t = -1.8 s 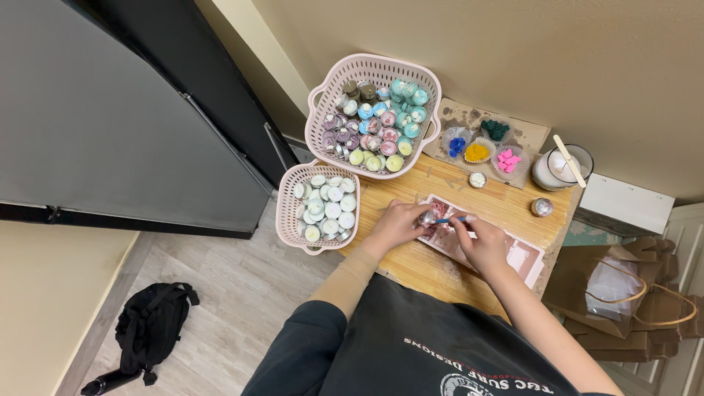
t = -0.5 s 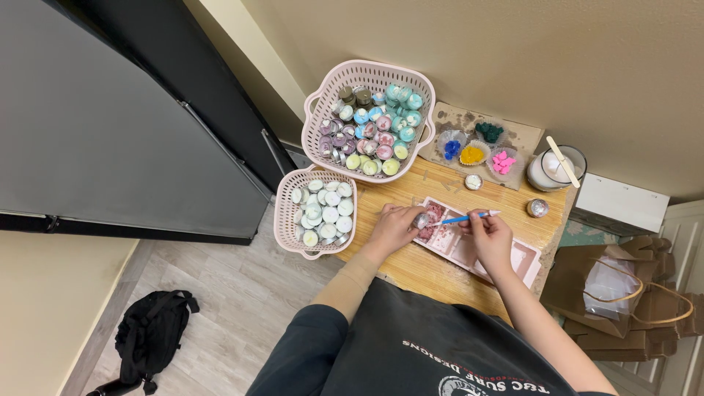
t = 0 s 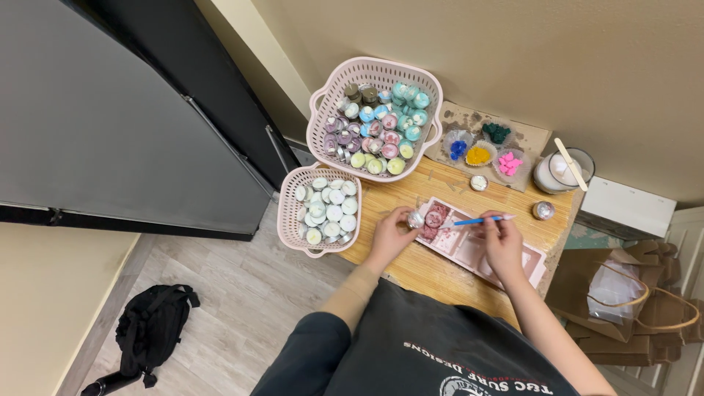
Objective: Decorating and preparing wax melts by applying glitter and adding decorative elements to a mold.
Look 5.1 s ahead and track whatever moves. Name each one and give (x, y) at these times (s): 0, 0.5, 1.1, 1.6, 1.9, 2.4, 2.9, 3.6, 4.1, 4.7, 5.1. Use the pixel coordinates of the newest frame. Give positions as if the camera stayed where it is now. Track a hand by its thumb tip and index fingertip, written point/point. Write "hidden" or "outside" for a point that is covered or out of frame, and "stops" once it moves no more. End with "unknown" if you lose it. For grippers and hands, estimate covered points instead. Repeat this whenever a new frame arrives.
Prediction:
blue-handled craft spatula: (475, 221) (459, 209) (464, 222) (473, 224) (465, 222) (468, 226) (473, 221) (473, 228) (478, 236) (539, 300) (542, 299)
pink compartment mold tray: (480, 243) (480, 243) (480, 243) (480, 243) (480, 243) (483, 253) (481, 256) (476, 261) (477, 260) (493, 251) (493, 251)
empty silver tealight tin: (416, 220) (414, 228) (416, 231) (425, 237) (424, 237) (425, 237) (424, 236) (424, 234) (422, 232) (541, 208) (547, 205)
left hand: (421, 231)/(412, 211) (423, 241)/(414, 222) (426, 243)/(418, 224) (432, 252)/(426, 231) (432, 251)/(427, 230) (433, 252)/(426, 231) (433, 250)/(426, 230) (432, 247)/(426, 231) (430, 246)/(424, 228) (532, 230)/(534, 205) (539, 229)/(545, 205)
right hand: (486, 219)/(483, 217) (461, 213)/(465, 213) (467, 229)/(467, 223) (474, 231)/(482, 226) (472, 232)/(472, 220) (483, 240)/(475, 226) (485, 233)/(486, 229) (479, 236)/(486, 232) (485, 241)/(489, 241) (525, 298)/(531, 311) (521, 297)/(536, 310)

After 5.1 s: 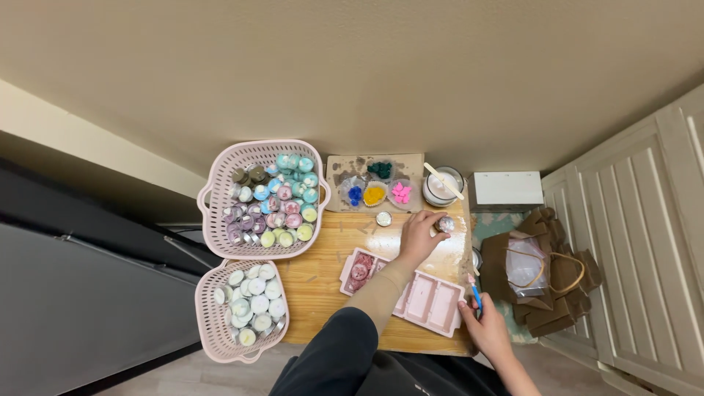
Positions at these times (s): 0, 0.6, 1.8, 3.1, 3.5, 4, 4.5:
blue-handled craft spatula: (477, 297) (475, 284) (447, 295) (369, 262) (368, 282) (364, 285) (372, 267)
tealight tin with pink wax: (293, 221) (293, 221) (362, 224) (326, 261) (325, 273) (325, 278) (325, 271)
left hand: (449, 237)/(445, 215) (435, 236)/(433, 213) (360, 238)/(357, 215) (341, 277)/(337, 256) (342, 292)/(334, 274) (338, 285)/(328, 277) (334, 280)/(328, 267)
right hand: (461, 304)/(477, 310) (458, 296)/(474, 295) (439, 299)/(446, 300) (368, 267)/(366, 261) (370, 280)/(373, 275) (356, 280)/(363, 281) (361, 271)/(353, 266)

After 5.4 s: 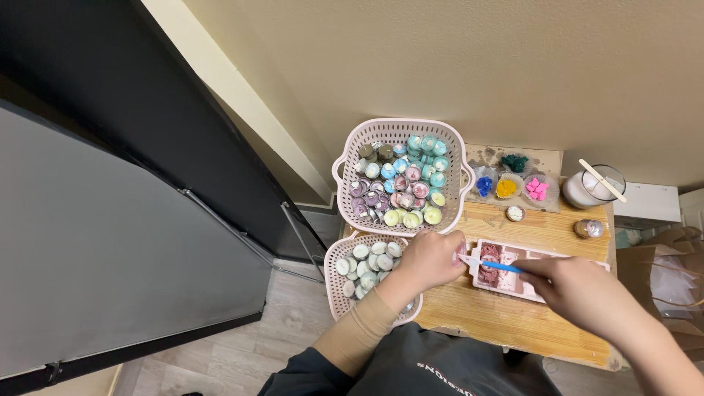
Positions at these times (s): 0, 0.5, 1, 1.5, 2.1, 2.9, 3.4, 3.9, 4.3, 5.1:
blue-handled craft spatula: (505, 267) (479, 268) (477, 268) (483, 268) (494, 271) (521, 277) (504, 270) (502, 268) (502, 266) (498, 262)
tealight tin with pink wax: (458, 254) (455, 260) (459, 262) (464, 253) (477, 256) (493, 259) (469, 258) (478, 259) (477, 258) (472, 257)
left hand: (464, 258)/(456, 250) (455, 276)/(451, 262) (459, 272)/(456, 263) (473, 266)/(470, 252) (484, 274)/(480, 258) (503, 275)/(497, 261) (456, 244)/(472, 254) (467, 245)/(474, 252) (465, 243)/(469, 254) (465, 244)/(475, 250)
right hand: (524, 283)/(518, 269) (516, 281)/(496, 255) (516, 287)/(488, 255) (496, 278)/(489, 268) (506, 284)/(500, 271) (527, 283)/(523, 277) (512, 276)/(507, 271) (526, 281)/(508, 266) (525, 282)/(515, 269) (512, 268)/(503, 264)

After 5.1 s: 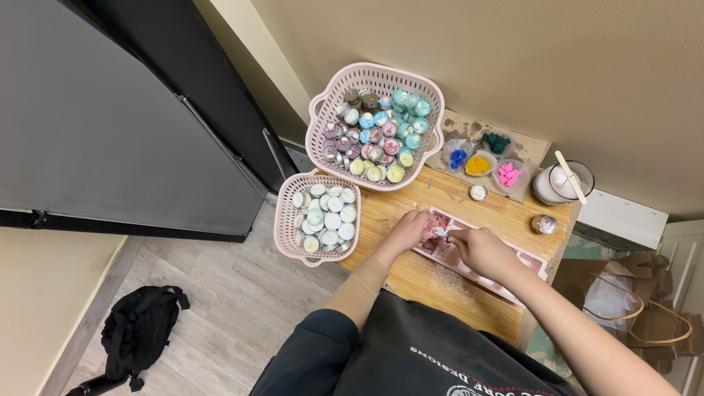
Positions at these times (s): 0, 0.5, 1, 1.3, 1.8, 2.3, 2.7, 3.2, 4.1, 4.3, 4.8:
blue-handled craft spatula: (445, 234) (448, 235) (447, 239) (447, 237) (452, 241) (454, 244) (456, 245) (455, 244) (468, 230) (471, 229) (464, 238)
left hand: (426, 214)/(435, 224) (428, 212)/(434, 222) (436, 219)/(436, 233) (436, 217)/(435, 229) (430, 217)/(431, 227) (439, 221)/(438, 228) (442, 222)/(436, 233) (439, 220)/(438, 230) (441, 214)/(445, 232) (443, 209)/(448, 230) (447, 218)/(448, 235)
right hand: (456, 242)/(451, 238) (454, 242)/(449, 249) (452, 247)/(449, 242) (453, 244)/(449, 243) (458, 246)/(454, 244) (470, 251)/(454, 244) (468, 252)/(458, 250) (468, 253)/(456, 248) (471, 234)/(468, 239) (477, 230)/(471, 240) (477, 242)/(469, 241)

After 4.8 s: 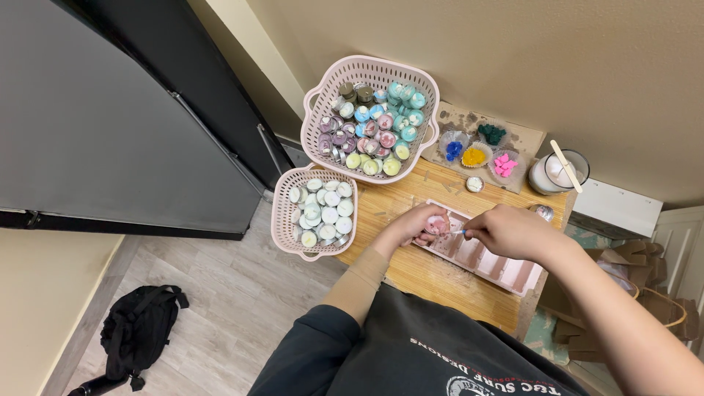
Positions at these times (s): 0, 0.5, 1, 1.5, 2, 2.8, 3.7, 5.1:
blue-handled craft spatula: (461, 231) (447, 237) (446, 235) (450, 227) (443, 226) (448, 227) (451, 231) (453, 232)
left hand: (443, 211)/(445, 228) (441, 217)/(444, 229) (433, 211)/(442, 224) (429, 210)/(440, 220) (437, 210)/(435, 223) (442, 238)/(439, 233) (437, 246)/(442, 238) (441, 240)/(442, 231)
right hand: (474, 234)/(465, 233) (460, 245)/(452, 242) (452, 242)/(449, 239) (453, 233)/(456, 235) (449, 234)/(448, 237) (460, 237)/(454, 235) (461, 238)/(454, 234) (456, 230)/(456, 246)

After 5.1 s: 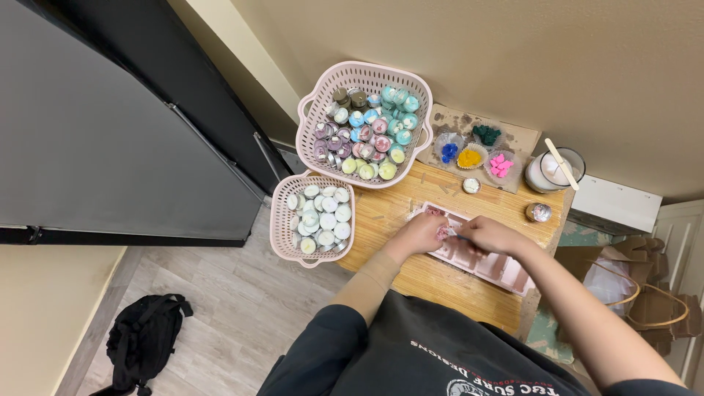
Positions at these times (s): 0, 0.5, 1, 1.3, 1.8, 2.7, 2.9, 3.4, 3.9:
blue-handled craft spatula: (454, 232) (467, 232) (463, 235) (460, 232) (466, 231) (480, 233) (482, 233) (478, 240) (466, 239)
tealight tin with pink wax: (442, 232) (445, 230) (442, 225) (441, 222) (436, 216) (444, 225) (444, 226) (443, 228) (445, 232)
right hand: (457, 230)/(457, 246) (474, 238)/(480, 242) (471, 236)/(470, 253) (464, 236)/(464, 249) (470, 239)/(469, 245) (488, 234)/(478, 228) (489, 234)/(487, 230) (493, 249)/(484, 236) (490, 248)/(478, 236)

